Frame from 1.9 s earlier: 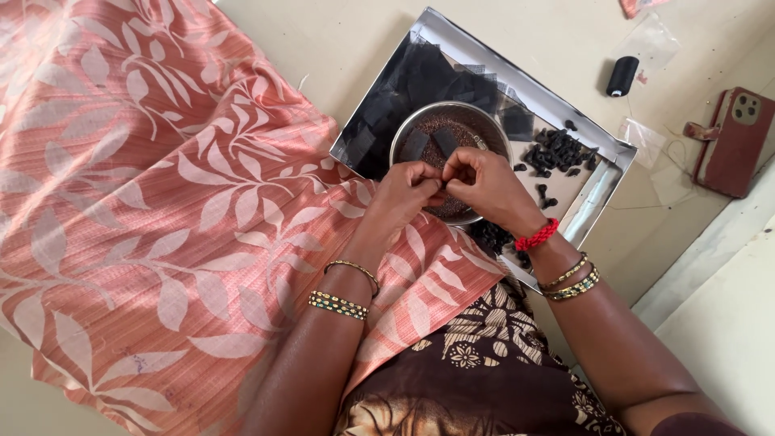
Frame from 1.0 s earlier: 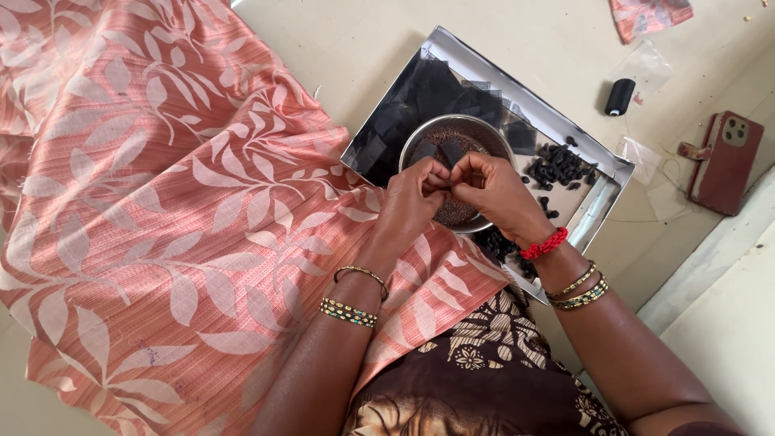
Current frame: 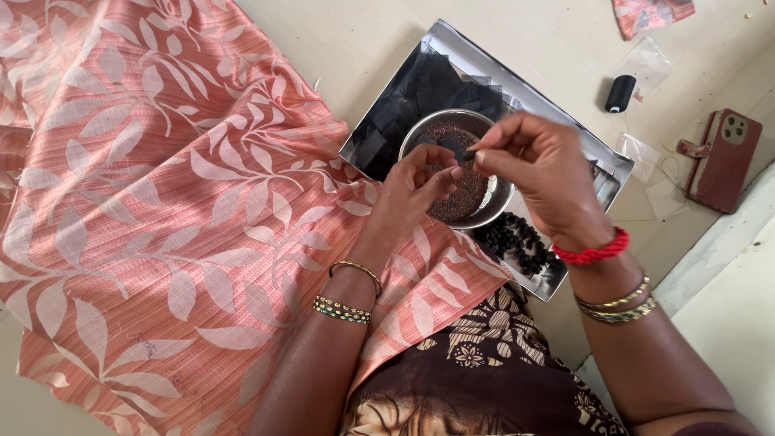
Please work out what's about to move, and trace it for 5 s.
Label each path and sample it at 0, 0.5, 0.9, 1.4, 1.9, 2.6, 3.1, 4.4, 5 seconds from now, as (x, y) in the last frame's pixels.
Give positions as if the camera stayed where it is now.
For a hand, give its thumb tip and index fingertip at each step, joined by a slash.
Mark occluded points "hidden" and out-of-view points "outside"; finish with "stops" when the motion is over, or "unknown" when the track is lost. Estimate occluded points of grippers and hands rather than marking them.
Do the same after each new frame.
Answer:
small black fabric bundle: (469, 156) (567, 137) (596, 226) (561, 285) (588, 215) (531, 226) (473, 184) (451, 199) (450, 188)
left hand: (459, 170)/(453, 162) (450, 179)/(452, 176) (447, 178)/(451, 177) stops
right hand: (480, 161)/(484, 149) (580, 145)/(607, 144) (621, 219)/(641, 194) (582, 273)/(601, 246) (599, 205)/(611, 184) (546, 222)/(559, 217) (483, 180)/(492, 169) (461, 196)/(461, 189) (460, 185)/(460, 179)

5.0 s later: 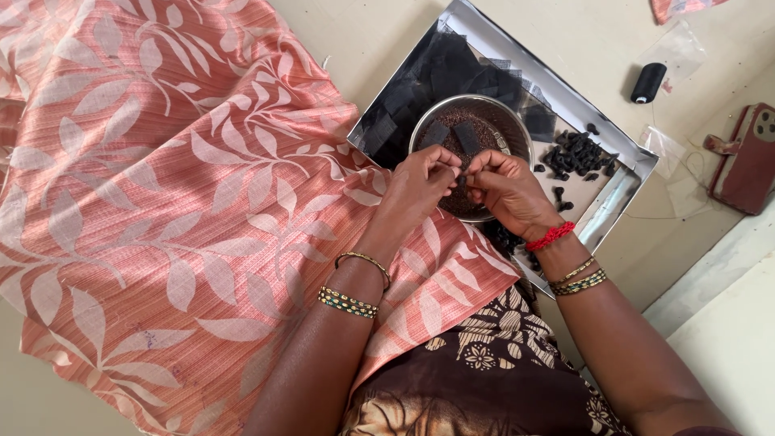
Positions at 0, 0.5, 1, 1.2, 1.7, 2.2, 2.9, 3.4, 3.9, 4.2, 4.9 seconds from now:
small black fabric bundle: (461, 179) (464, 147) (457, 198) (451, 205) (463, 186) (458, 191) (466, 190) hidden hidden hidden hidden
black fabric square: (467, 138) (467, 138) (467, 138) (467, 138) (467, 138) (467, 138) (467, 138) (467, 138) (474, 140) (466, 149) (457, 155)
left hand: (454, 168)/(459, 167) (451, 170)/(457, 168) (452, 170)/(456, 167) (450, 170)/(455, 166) (445, 169)/(449, 170) (444, 170)/(449, 169) (446, 172)/(450, 173) (447, 173)/(452, 175) (440, 170)/(444, 174) (443, 170)/(448, 172) (451, 157)/(443, 151)
right hand: (472, 176)/(473, 171) (472, 146)/(475, 140) (466, 197)/(463, 196) (458, 211)/(453, 206) (469, 187)/(466, 181) (467, 193)/(464, 184) (474, 188)/(472, 180) (596, 172)/(586, 167) (468, 152)/(477, 138) (485, 145)/(482, 138) (466, 165)/(462, 151)

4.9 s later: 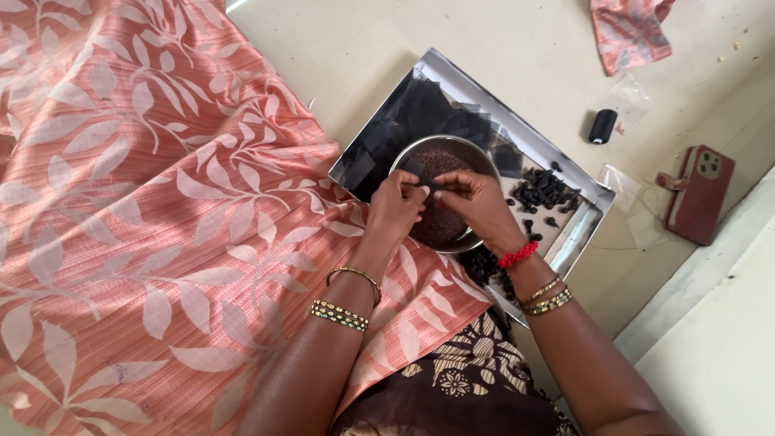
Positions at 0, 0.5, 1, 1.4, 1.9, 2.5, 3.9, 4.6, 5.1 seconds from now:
left hand: (426, 188)/(418, 182) (429, 191)/(426, 194) (426, 183)/(427, 178) (427, 186)/(429, 187) (423, 188)/(428, 179) (425, 189)/(430, 181) (417, 184)/(422, 179) (414, 191)/(422, 184) (423, 194)/(432, 192)
right hand: (440, 195)/(436, 182) (448, 194)/(445, 180) (445, 197)/(446, 182) (437, 199)/(442, 192) (454, 188)/(449, 182) (445, 198)/(442, 188) (450, 185)/(450, 178) (451, 214)/(445, 204) (460, 192)/(452, 189)

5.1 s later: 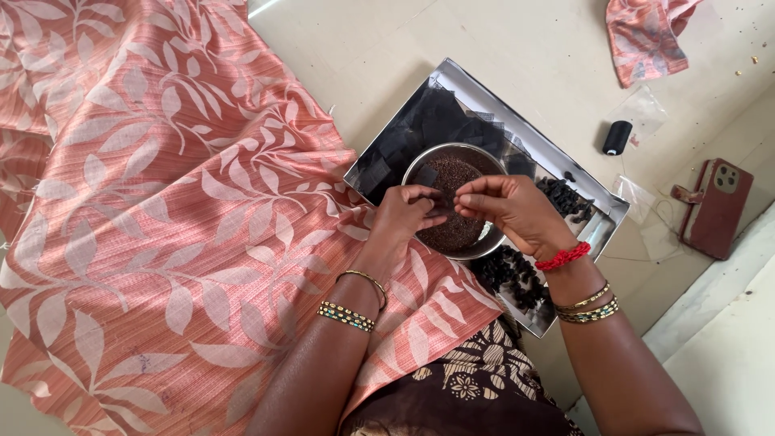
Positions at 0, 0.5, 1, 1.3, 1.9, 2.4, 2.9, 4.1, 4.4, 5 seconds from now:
right hand: (469, 198)/(461, 194) (459, 199)/(447, 194) (485, 199)/(477, 194) (458, 203)/(453, 194) (467, 194)/(464, 188) (467, 194)/(461, 190) (466, 205)/(457, 193) (455, 196)/(452, 190) stops

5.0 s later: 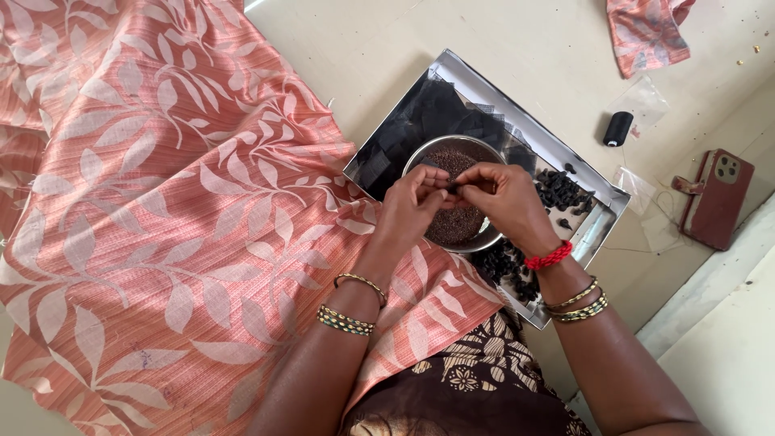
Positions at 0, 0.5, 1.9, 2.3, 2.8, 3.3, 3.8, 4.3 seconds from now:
black fabric square: (453, 188) (456, 194) (458, 195) (460, 198) (463, 199) (475, 200) stops
left hand: (444, 192)/(448, 179) (453, 194)/(452, 191) (449, 190)/(456, 189) (452, 191)/(459, 191) (456, 196)/(460, 194) (469, 203)/(468, 197) (462, 196)/(469, 196) (468, 208)/(466, 201)
right hand: (462, 190)/(456, 187) (459, 195)/(454, 191) (463, 207)/(457, 197) (463, 205)/(458, 193) (468, 206)/(466, 195) (488, 193)/(482, 193) (468, 205)/(466, 197) (479, 202)/(474, 198)

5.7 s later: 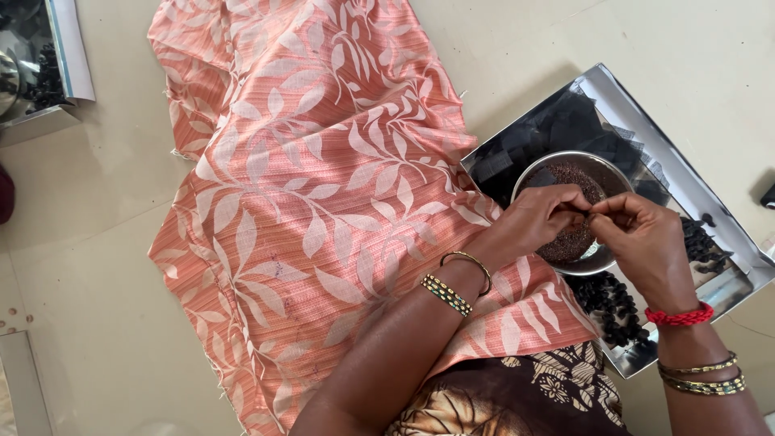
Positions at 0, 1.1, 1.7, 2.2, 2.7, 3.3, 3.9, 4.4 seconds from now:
black fabric square: (587, 216) (572, 210) hidden hidden hidden hidden hidden hidden
black fabric square: hidden hidden hidden hidden hidden (598, 112) (543, 156) (536, 176)
left hand: (573, 218)/(585, 206) (566, 219)/(568, 209) (563, 219)/(562, 209) (556, 223)/(556, 215) (552, 220)/(554, 212) (554, 217)/(557, 212) (538, 171)/(523, 153) (525, 168)/(531, 169)
right hand: (593, 221)/(593, 214) (582, 211)/(580, 210) (705, 228)/(704, 226) (603, 151)/(606, 146) (562, 146)/(563, 141) (601, 124)/(607, 119) (572, 132)/(574, 124) (601, 136)/(615, 118)

